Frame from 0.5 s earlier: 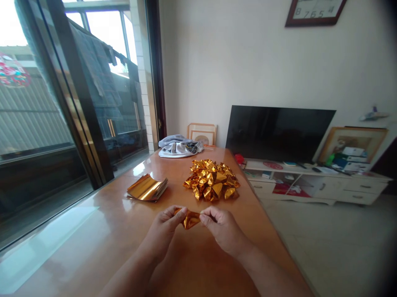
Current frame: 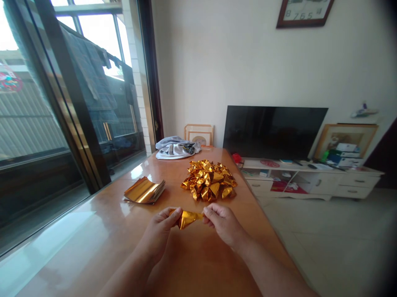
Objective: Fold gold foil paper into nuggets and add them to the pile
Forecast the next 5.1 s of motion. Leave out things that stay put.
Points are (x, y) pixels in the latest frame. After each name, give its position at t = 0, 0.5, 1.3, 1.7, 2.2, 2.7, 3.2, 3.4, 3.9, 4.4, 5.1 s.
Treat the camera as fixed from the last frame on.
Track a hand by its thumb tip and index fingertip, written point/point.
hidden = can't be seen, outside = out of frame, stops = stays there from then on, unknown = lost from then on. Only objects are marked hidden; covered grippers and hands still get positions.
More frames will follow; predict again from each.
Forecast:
folded gold foil paper: (188, 219) (192, 223) (198, 228) (197, 231) (197, 230) (195, 230) (195, 231) (195, 232) (197, 229) (196, 231) (193, 231)
left hand: (183, 210)/(187, 217) (189, 214)/(191, 219) (192, 220)/(191, 221) (191, 223)/(192, 223) (191, 221)/(191, 221) (193, 219)/(193, 222) (192, 218)/(192, 227) (192, 217)/(192, 225) (185, 209)/(192, 216) (194, 218)/(194, 223) (191, 216)/(188, 225)
right hand: (205, 208)/(205, 220) (199, 219)/(201, 225) (197, 221)/(199, 226) (197, 223)/(200, 229) (197, 221)/(200, 227) (195, 221)/(198, 228) (195, 222)/(197, 230) (195, 223)/(197, 230) (196, 220)/(200, 228) (195, 221)/(199, 229) (196, 222)/(198, 232)

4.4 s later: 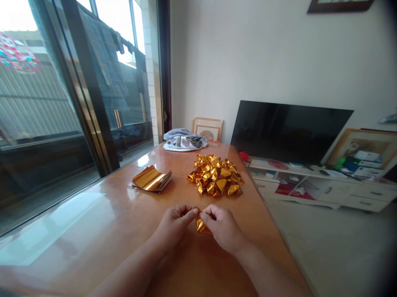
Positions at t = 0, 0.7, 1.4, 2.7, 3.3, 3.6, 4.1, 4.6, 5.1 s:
folded gold foil paper: (201, 224) (198, 223) (195, 217) (200, 220) (195, 216) (198, 221) (197, 219) (198, 220) (197, 225)
left hand: (200, 211)/(199, 215) (197, 209)/(193, 217) (189, 203)/(189, 212) (197, 212)/(196, 208) (195, 210)/(194, 217) (199, 216)/(198, 220) stops
right hand: (201, 214)/(204, 222) (201, 215)/(202, 224) (203, 214)/(203, 223) (206, 218)/(205, 226) (207, 212)/(206, 213) (207, 213)/(207, 217) (205, 213)/(204, 215) (204, 212)/(205, 213) (205, 212)/(207, 216)

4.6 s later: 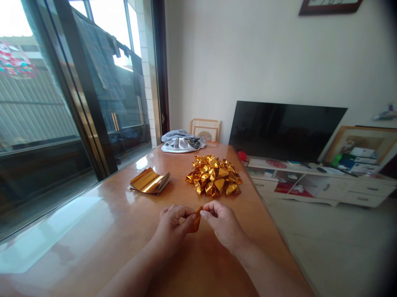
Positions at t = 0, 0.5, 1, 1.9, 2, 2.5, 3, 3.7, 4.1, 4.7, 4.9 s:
right hand: (202, 212)/(203, 213) (203, 212)/(205, 216) (203, 213)/(205, 219) (208, 206)/(209, 216) (208, 206)/(210, 215) (203, 211)/(204, 217) stops

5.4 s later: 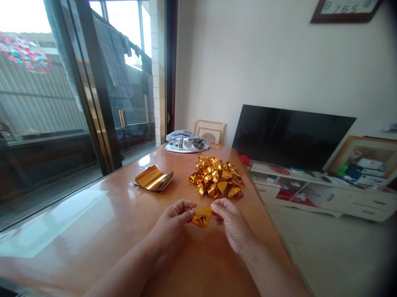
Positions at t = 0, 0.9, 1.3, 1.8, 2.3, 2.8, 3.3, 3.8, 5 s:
folded gold foil paper: (202, 217) (201, 223) (201, 219) (197, 219) (197, 219) (197, 222) (200, 224) (199, 227) (198, 217)
left hand: (198, 212)/(197, 208) (201, 217)/(197, 220) (199, 213)/(193, 212) (199, 214)/(196, 215) (196, 215)/(195, 218) (199, 212)/(196, 219) (194, 210)/(196, 212) (198, 213)/(198, 217) (192, 205)/(191, 208)
right hand: (213, 204)/(214, 207) (205, 216)/(204, 218) (204, 214)/(204, 219) (201, 219)/(202, 226) (199, 221)/(202, 228) (201, 219)/(200, 226) (202, 218)/(203, 223) (201, 220)/(203, 226) (207, 209)/(207, 217)

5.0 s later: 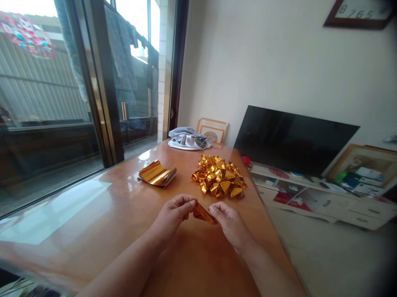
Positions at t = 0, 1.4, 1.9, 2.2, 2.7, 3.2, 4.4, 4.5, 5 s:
folded gold foil paper: (203, 214) (206, 204) (203, 202) (201, 200) (201, 201) stops
left hand: (197, 202)/(196, 205) (201, 210)/(197, 206) (196, 205)/(195, 204) (196, 205)/(195, 196) (193, 207)/(195, 195) (193, 208)/(196, 197) (194, 211)/(199, 204) stops
right hand: (212, 207)/(211, 215) (216, 209)/(215, 204) (211, 207)/(210, 206) (210, 207)/(208, 200) (210, 209)/(206, 196) (210, 210)/(206, 197) (211, 211)/(205, 210) (212, 211)/(205, 210) (213, 209)/(209, 206)

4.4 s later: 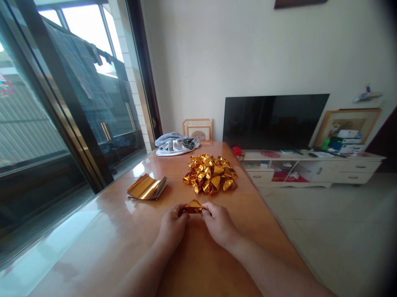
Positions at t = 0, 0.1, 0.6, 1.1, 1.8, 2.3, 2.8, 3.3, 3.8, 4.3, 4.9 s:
left hand: (188, 215)/(193, 208) (188, 215)/(193, 208) (188, 215)/(193, 206) (187, 214)/(193, 206) (188, 214)/(196, 204) (188, 211)/(189, 209) (189, 213)/(194, 210) (189, 210)/(194, 203) (193, 211)/(190, 199) (194, 208)/(193, 199) (181, 202)/(188, 200)
right hand: (205, 211)/(199, 211) (205, 211)/(199, 211) (206, 209)/(202, 206) (206, 208)/(200, 207) (203, 209)/(202, 206) (206, 207)/(206, 207) (206, 206)/(207, 208) (207, 204)/(209, 207) (210, 201)/(211, 205) (211, 198)/(211, 202) (201, 214)/(199, 211)

